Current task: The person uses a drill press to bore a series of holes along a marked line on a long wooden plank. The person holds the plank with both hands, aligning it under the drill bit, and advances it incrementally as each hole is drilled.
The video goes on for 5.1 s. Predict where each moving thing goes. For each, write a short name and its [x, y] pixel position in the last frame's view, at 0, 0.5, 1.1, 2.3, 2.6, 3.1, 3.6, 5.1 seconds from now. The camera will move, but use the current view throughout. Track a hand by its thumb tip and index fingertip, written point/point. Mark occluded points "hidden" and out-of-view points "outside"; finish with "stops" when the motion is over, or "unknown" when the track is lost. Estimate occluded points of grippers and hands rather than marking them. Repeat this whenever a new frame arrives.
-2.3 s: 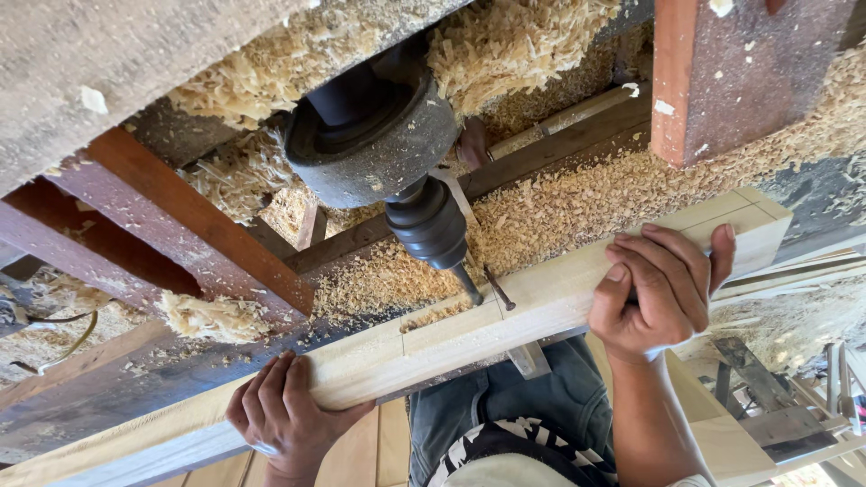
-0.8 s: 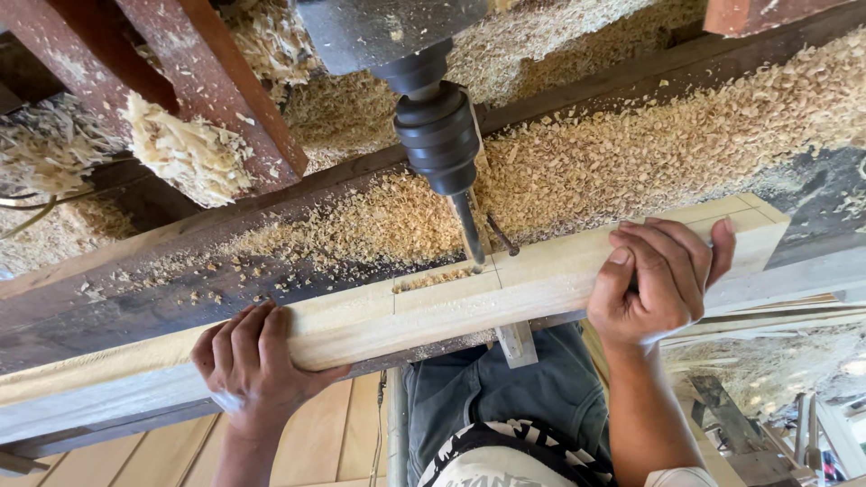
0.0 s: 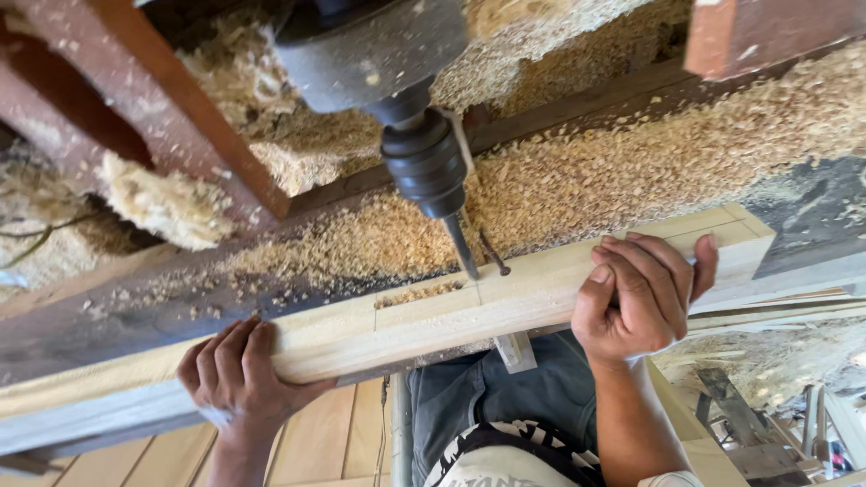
long pale wooden plank: [379, 334] [380, 332] [379, 330] [378, 327] [375, 328] [372, 323] [371, 318] [381, 330]
left hand: [341, 366]/[266, 330] [344, 365]/[268, 328] [343, 362]/[263, 325] [343, 359]/[262, 325] [344, 360]/[258, 326] [341, 358]/[254, 325] [337, 350]/[250, 321] [346, 366]/[270, 328]
right hand: [605, 259]/[594, 253] [610, 258]/[598, 250] [616, 247]/[602, 246] [619, 238]/[603, 235] [618, 235]/[603, 229] [617, 228]/[602, 226] [623, 215]/[607, 213] [610, 255]/[602, 249]

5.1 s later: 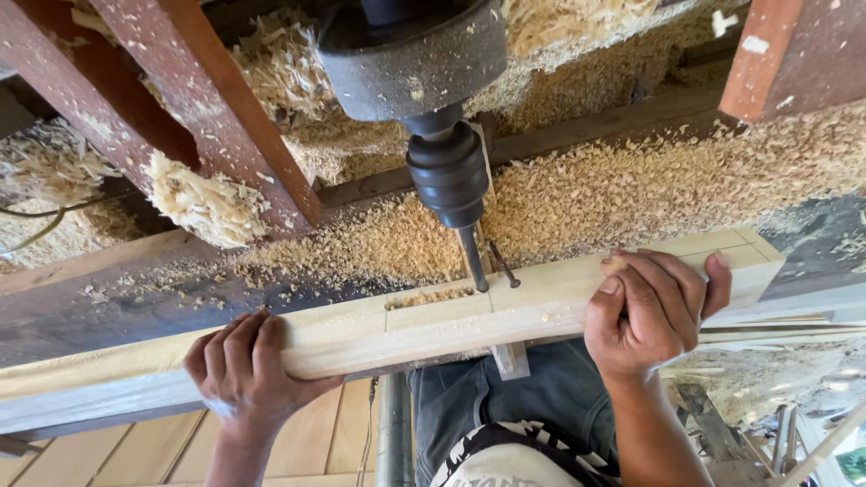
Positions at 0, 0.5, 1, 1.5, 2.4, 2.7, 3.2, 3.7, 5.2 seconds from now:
long pale wooden plank: [387, 334] [387, 329] [388, 329] [385, 330] [381, 323] [379, 319] [389, 322] stops
left hand: [347, 367]/[274, 325] [350, 364]/[272, 322] [348, 362]/[269, 321] [349, 365]/[268, 322] [348, 359]/[267, 319] [342, 356]/[264, 316] [346, 362]/[273, 317] [337, 351]/[262, 307] [346, 354]/[269, 311]
right hand: [615, 272]/[607, 266] [619, 263]/[605, 258] [624, 257]/[611, 252] [626, 254]/[611, 251] [624, 244]/[610, 239] [625, 228]/[610, 227] [628, 241]/[614, 239] [635, 225]/[619, 226] [640, 240]/[622, 235]

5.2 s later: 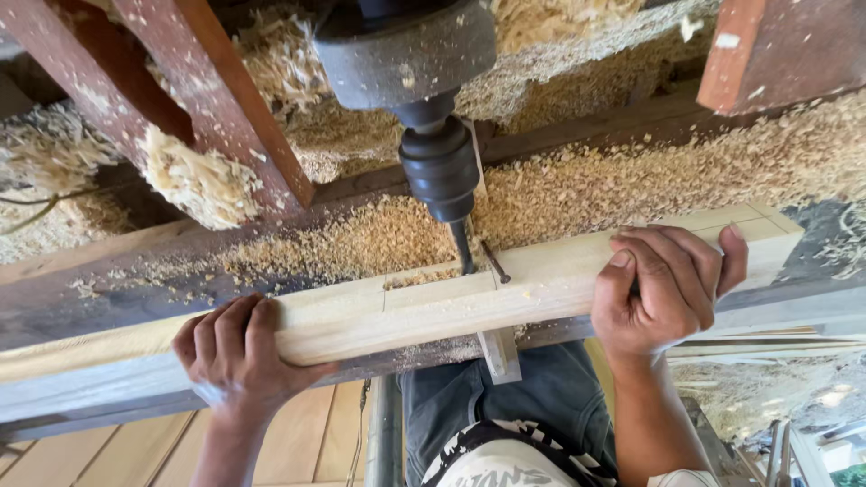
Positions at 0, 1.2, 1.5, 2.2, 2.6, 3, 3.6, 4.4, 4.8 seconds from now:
long pale wooden plank: [384, 315] [393, 314] [402, 325] [396, 307] [395, 311] [392, 317] [408, 313] [410, 296] [388, 300]
left hand: [343, 354]/[268, 310] [351, 351]/[277, 308] [358, 357]/[284, 319] [351, 349]/[275, 302] [353, 352]/[279, 305] [360, 353]/[283, 307] [370, 348]/[296, 302] [365, 339]/[289, 290] [342, 338]/[268, 299]
right hand: [629, 246]/[613, 241] [632, 246]/[618, 242] [630, 264]/[616, 260] [650, 232]/[633, 229] [649, 243]/[632, 243] [649, 245]/[631, 245] [659, 244]/[641, 243] [670, 226]/[652, 226] [635, 226]/[620, 226]

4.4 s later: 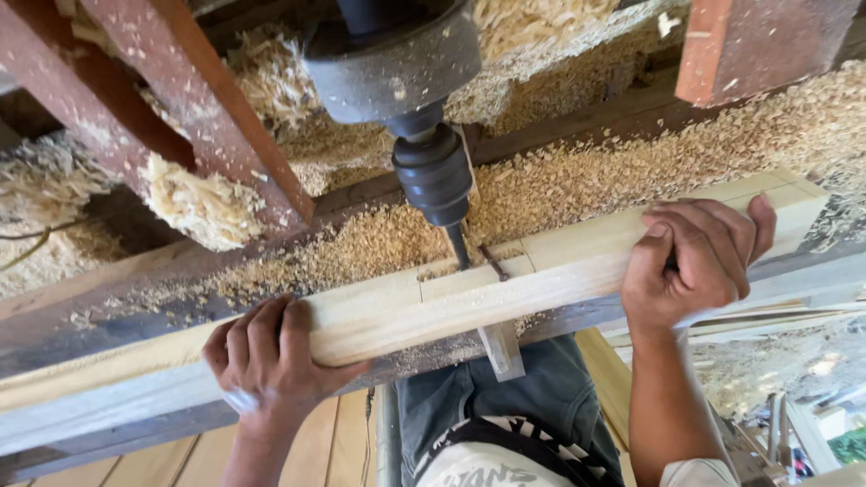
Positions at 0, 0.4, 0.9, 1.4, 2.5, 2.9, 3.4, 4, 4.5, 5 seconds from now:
long pale wooden plank: [417, 307] [396, 312] [441, 310] [400, 313] [467, 291] [458, 302] [393, 313] [474, 299] [466, 292] [382, 315]
left hand: [375, 353]/[297, 310] [352, 353]/[276, 321] [386, 353]/[307, 316] [354, 351]/[277, 319] [425, 336]/[343, 305] [417, 342]/[338, 312] [347, 357]/[266, 324] [441, 346]/[358, 310] [434, 337]/[351, 297] [343, 361]/[258, 324]
right hand: [661, 221]/[643, 222] [628, 224]/[613, 224] [675, 223]/[659, 225] [723, 194]/[712, 189] [821, 165]/[790, 149] [864, 157]/[793, 150] [779, 188]/[724, 171] outside/[806, 158] outside/[817, 151] [763, 198]/[721, 178]

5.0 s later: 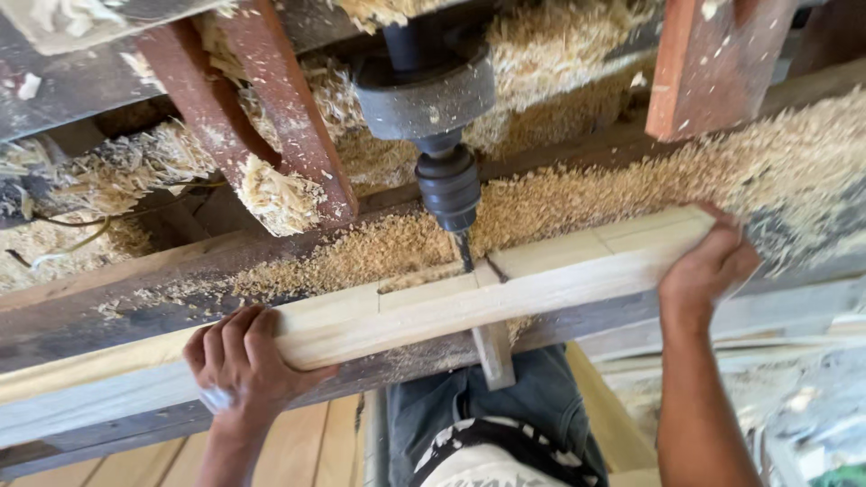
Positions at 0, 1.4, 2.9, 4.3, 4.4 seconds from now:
long pale wooden plank: [379, 318] [372, 300] [320, 347] [314, 345] [313, 344]
right hand: [725, 229]/[690, 209] [750, 196]/[706, 180] [568, 280]/[564, 276] [623, 292]/[571, 272] [624, 290]/[570, 268]

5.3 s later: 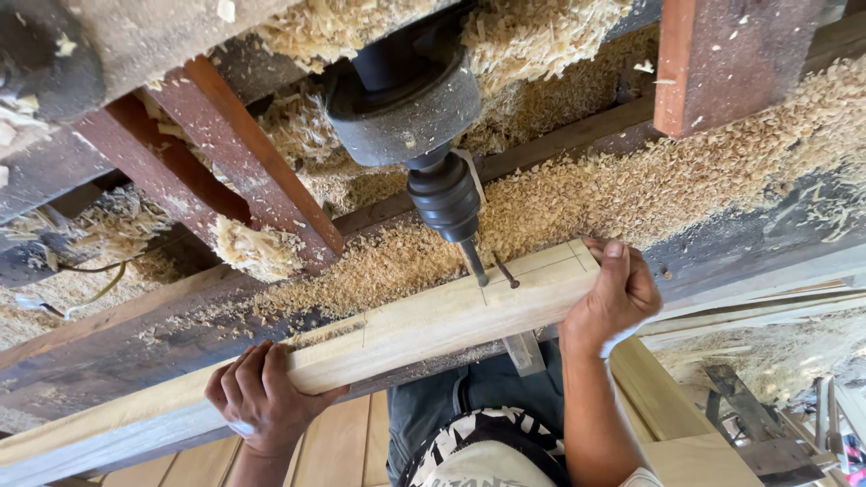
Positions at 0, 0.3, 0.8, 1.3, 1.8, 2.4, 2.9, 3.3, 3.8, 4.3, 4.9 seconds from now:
long pale wooden plank: [322, 361] [320, 361] [316, 355] [314, 354] [335, 363] [348, 374] [331, 368] [324, 364] [321, 361] [317, 358] [315, 356]
left hand: [346, 371]/[277, 350] [346, 368]/[275, 349] [340, 366]/[271, 347] [339, 368]/[266, 345] [353, 380]/[286, 357] [354, 385]/[292, 364] [346, 381]/[279, 359] [342, 379]/[275, 356] [342, 378]/[274, 355] stops
right hand: [617, 246]/[600, 255] [622, 238]/[604, 249] [620, 230]/[602, 251] [625, 233]/[598, 235] [615, 272]/[587, 270] [593, 300]/[578, 288] [587, 284]/[575, 278] [584, 280]/[578, 274] [584, 276]/[577, 271] [593, 272]/[579, 264] [595, 267]/[582, 256]

